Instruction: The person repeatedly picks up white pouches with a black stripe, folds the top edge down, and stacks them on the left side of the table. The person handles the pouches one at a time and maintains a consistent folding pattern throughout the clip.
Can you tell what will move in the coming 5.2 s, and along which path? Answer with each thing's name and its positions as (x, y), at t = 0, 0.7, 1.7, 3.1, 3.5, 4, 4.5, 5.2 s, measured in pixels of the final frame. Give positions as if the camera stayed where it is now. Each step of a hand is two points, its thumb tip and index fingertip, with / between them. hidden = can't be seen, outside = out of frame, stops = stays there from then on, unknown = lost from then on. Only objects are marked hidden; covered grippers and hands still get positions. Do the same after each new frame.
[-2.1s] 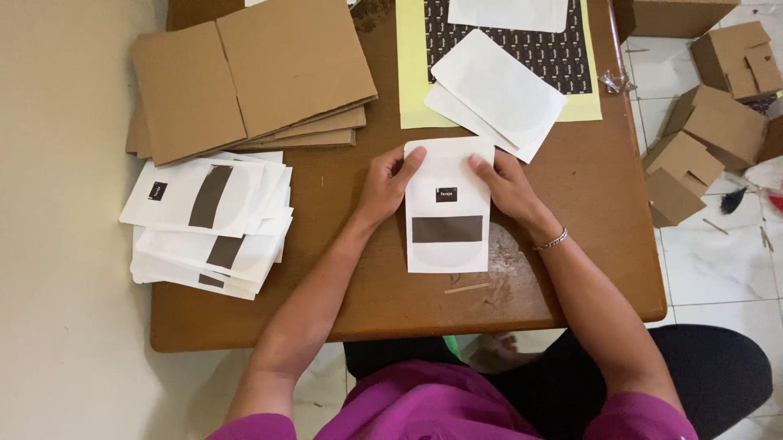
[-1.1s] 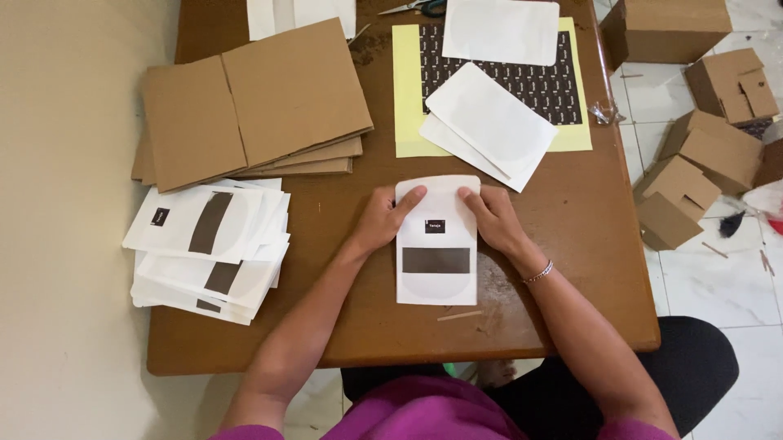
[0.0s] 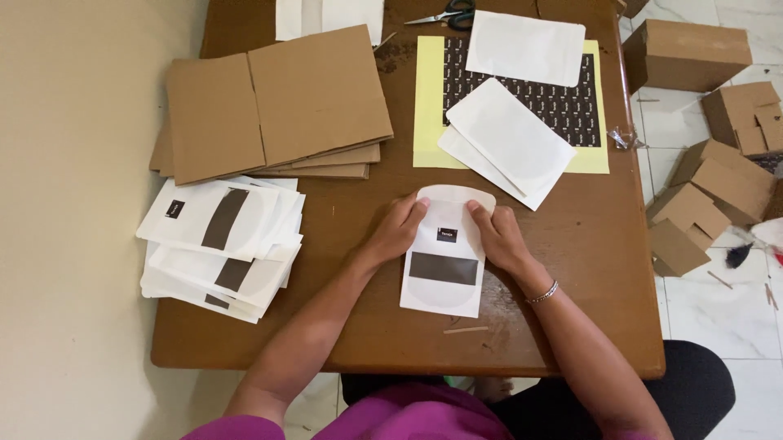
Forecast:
left hand: (423, 197)/(433, 214) (429, 200)/(432, 217) (430, 202)/(434, 216) (406, 190)/(418, 210) (421, 192)/(427, 203) (436, 189)/(432, 201) (412, 191)/(422, 178) (417, 192)/(431, 180)
right hand: (475, 204)/(482, 236) (463, 207)/(475, 235) (469, 203)/(479, 231) (471, 188)/(474, 220) (467, 187)/(474, 222) (452, 195)/(473, 220) (462, 195)/(468, 219) (472, 191)/(474, 220)

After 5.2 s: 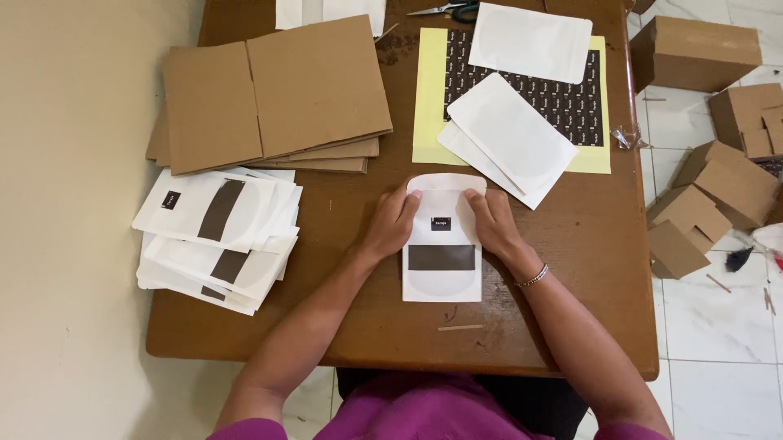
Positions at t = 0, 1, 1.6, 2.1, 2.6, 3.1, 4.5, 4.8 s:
left hand: (416, 189)/(430, 178) (417, 190)/(432, 180) (411, 194)/(429, 183) (413, 192)/(428, 186) (427, 196)/(433, 198) (434, 193)/(428, 200) stops
right hand: (472, 189)/(473, 219) (452, 194)/(470, 219) (462, 194)/(470, 220) (471, 194)/(470, 220) (463, 190)/(467, 218) (453, 195)/(467, 211) (471, 190)/(473, 220) (462, 191)/(473, 219)

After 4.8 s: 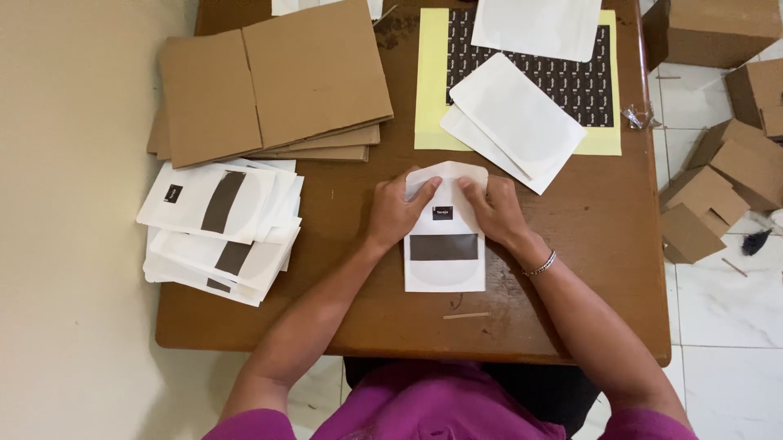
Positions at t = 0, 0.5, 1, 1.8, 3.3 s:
left hand: (436, 176)/(429, 187) (419, 175)/(429, 190) (416, 183)/(425, 184) (422, 175)/(435, 181) (421, 172)/(427, 194)
right hand: (466, 177)/(478, 206) (473, 170)/(478, 198) stops

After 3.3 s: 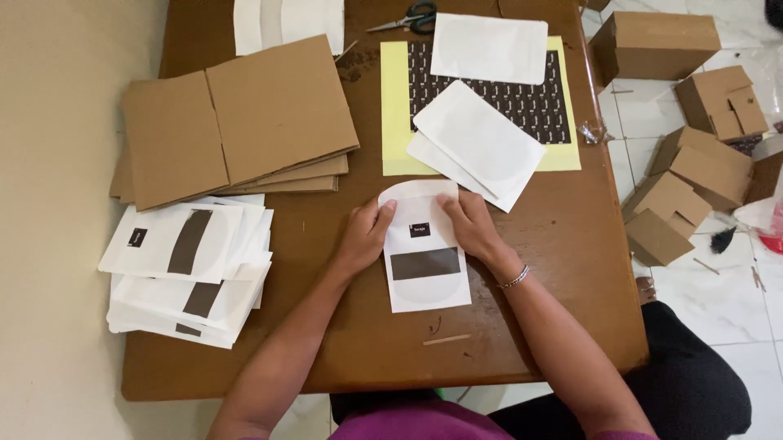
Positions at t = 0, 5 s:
left hand: (386, 201)/(395, 222) (373, 191)/(377, 225)

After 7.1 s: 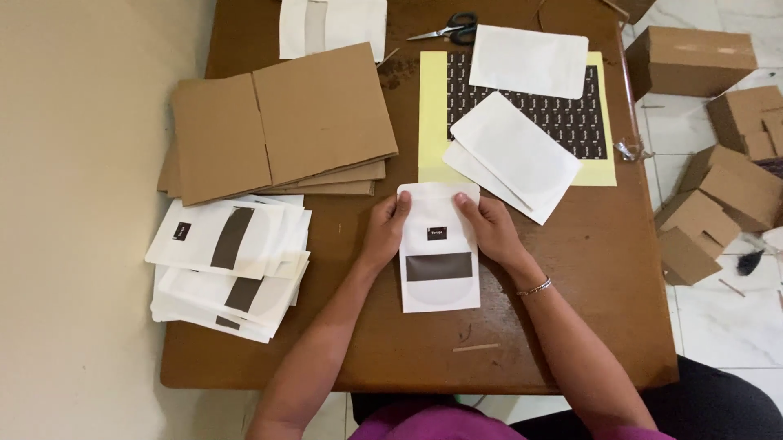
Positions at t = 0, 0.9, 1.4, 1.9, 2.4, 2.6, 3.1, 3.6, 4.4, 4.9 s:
left hand: (403, 191)/(408, 219) (420, 189)/(430, 203) (418, 188)/(433, 200) (419, 190)/(431, 197) (415, 189)/(431, 200) (419, 188)/(433, 203) (429, 193)/(428, 218) (420, 193)/(424, 222) (410, 196)/(420, 220) (411, 197)/(420, 221)
right hand: (458, 196)/(461, 224) (479, 193)/(465, 206) (480, 192)/(467, 205) (479, 192)/(467, 207) (476, 192)/(467, 207) (475, 191)/(471, 200) (462, 196)/(474, 215) (465, 199)/(465, 216) (473, 201)/(471, 221) (477, 199)/(473, 220)

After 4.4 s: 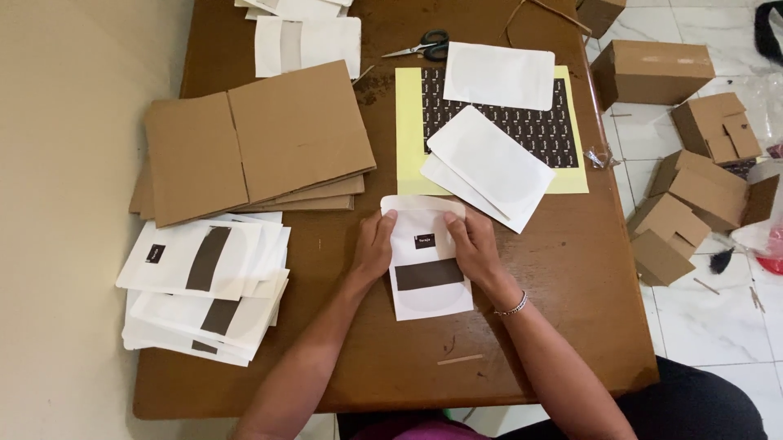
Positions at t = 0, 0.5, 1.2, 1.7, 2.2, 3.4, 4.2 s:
left hand: (389, 210)/(400, 234) (391, 211)/(400, 235) (390, 211)/(399, 235) (389, 209)/(400, 232) (388, 202)/(393, 227) (412, 207)/(412, 227) (389, 211)/(401, 233)
right hand: (451, 213)/(451, 233) (456, 211)/(452, 232) (453, 210)/(453, 234) (454, 210)/(451, 231) (533, 245)/(533, 216) (442, 214)/(441, 224) (458, 207)/(450, 219)

